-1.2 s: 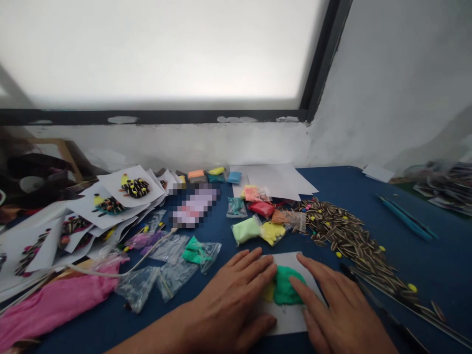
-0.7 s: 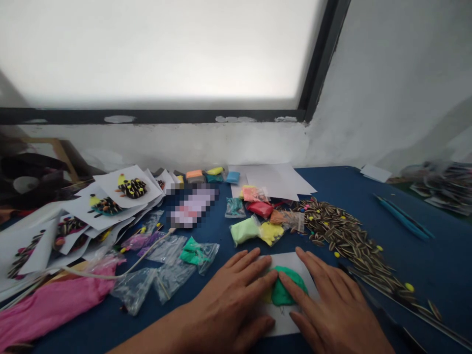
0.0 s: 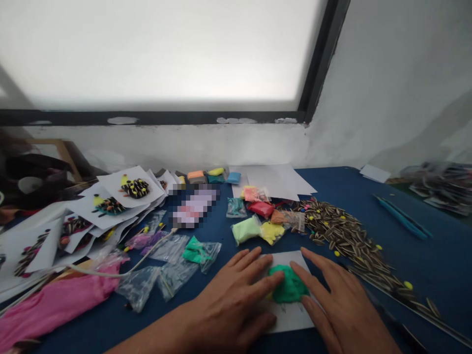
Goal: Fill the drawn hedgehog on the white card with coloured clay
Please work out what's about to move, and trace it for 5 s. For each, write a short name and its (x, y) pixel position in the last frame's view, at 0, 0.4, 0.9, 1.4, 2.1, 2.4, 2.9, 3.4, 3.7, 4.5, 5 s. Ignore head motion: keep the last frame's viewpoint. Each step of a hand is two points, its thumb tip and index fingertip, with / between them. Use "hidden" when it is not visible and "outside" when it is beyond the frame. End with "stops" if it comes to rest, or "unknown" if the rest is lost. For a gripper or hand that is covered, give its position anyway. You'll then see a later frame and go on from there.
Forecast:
left hand: (268, 323)/(288, 275) (269, 321)/(290, 285) (268, 325)/(288, 273) (269, 330)/(288, 264) (275, 331)/(284, 272) (271, 328)/(284, 273) (269, 330)/(282, 274) (271, 332)/(278, 267) (270, 335)/(282, 276) (273, 329)/(286, 274) (272, 330)/(287, 276)
right hand: (303, 292)/(291, 265) (299, 293)/(286, 267) (300, 288)/(285, 264) (309, 266)/(289, 267) (307, 283)/(282, 274) (309, 279)/(281, 271) (302, 290)/(278, 273) (306, 295)/(279, 278) (307, 293)/(277, 278) (312, 301)/(281, 281) (311, 307)/(280, 289)

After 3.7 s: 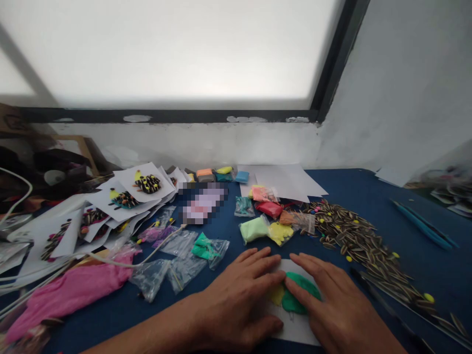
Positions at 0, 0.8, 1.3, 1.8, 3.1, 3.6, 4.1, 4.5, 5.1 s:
left hand: (277, 336)/(290, 278) (280, 331)/(295, 276) (280, 332)/(296, 278) (280, 332)/(297, 282) (279, 327)/(296, 286) (279, 327)/(295, 285) (277, 327)/(295, 285) (280, 331)/(288, 271) (279, 328)/(291, 274)
right hand: (317, 298)/(286, 280) (322, 306)/(289, 283) (321, 312)/(288, 291) (323, 317)/(287, 297) (321, 326)/(282, 315) (315, 324)/(283, 308) (316, 325)/(283, 307) (321, 316)/(295, 299) (316, 315)/(285, 290)

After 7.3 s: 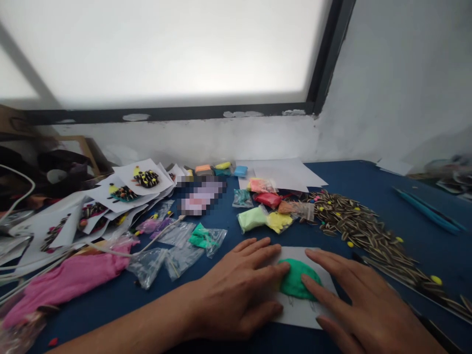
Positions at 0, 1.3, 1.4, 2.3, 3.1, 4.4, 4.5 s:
left hand: (279, 314)/(296, 268) (280, 312)/(303, 280) (280, 312)/(303, 280) (281, 317)/(301, 277) (280, 315)/(302, 279) (278, 315)/(307, 284) (278, 314)/(307, 283)
right hand: (321, 308)/(304, 280) (323, 305)/(303, 279) (324, 307)/(306, 282) (329, 307)/(311, 277) (325, 324)/(302, 291) (337, 310)/(317, 287) (343, 315)/(321, 292)

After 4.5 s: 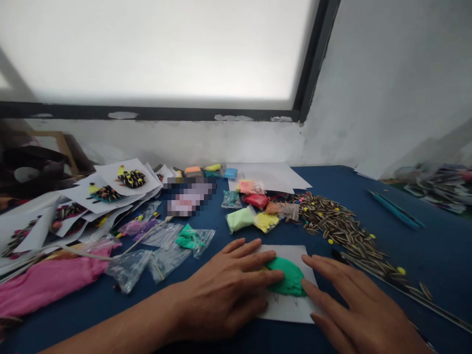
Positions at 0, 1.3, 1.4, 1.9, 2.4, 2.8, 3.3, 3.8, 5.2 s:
left hand: (263, 309)/(290, 278) (263, 310)/(281, 258) (262, 311)/(283, 260) (262, 309)/(284, 263) (263, 308)/(290, 279) (262, 307)/(290, 279) (264, 306)/(289, 281) (260, 305)/(288, 280) (263, 307)/(291, 283)
right hand: (321, 305)/(303, 285) (307, 320)/(288, 285) (312, 321)/(294, 291) (294, 314)/(281, 274) (312, 306)/(297, 282) (322, 308)/(305, 282) (324, 313)/(303, 290) (317, 322)/(294, 286) (319, 313)/(302, 279)

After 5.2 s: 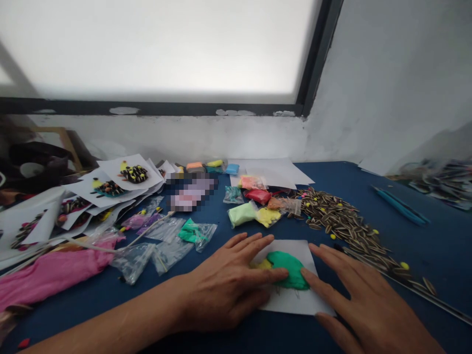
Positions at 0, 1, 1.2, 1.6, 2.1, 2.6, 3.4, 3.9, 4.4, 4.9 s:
left hand: (265, 299)/(293, 276) (267, 302)/(274, 248) (268, 303)/(275, 247) (267, 302)/(278, 252) (266, 301)/(277, 252) (268, 303)/(275, 249) (271, 302)/(276, 248) (269, 303)/(276, 249) stops
right hand: (321, 305)/(304, 272) (299, 286)/(283, 262) (293, 284)/(275, 259) (297, 283)/(283, 259) (306, 286)/(294, 262) (291, 288)/(282, 256) (311, 296)/(300, 269) (302, 296)/(290, 266) (313, 294)/(302, 266) (314, 296)/(304, 269)

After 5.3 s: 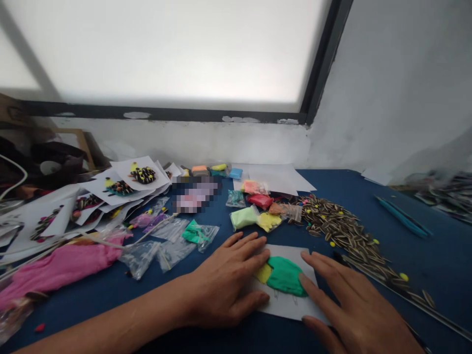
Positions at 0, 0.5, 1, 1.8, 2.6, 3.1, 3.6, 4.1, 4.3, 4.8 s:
right hand: (309, 305)/(300, 277) (308, 292)/(296, 259) (300, 287)/(288, 256) (284, 282)/(275, 252) (287, 292)/(274, 259) (283, 301)/(272, 265) (285, 310)/(272, 273) (290, 315)/(276, 278) (302, 316)/(286, 280) (319, 304)/(303, 267)

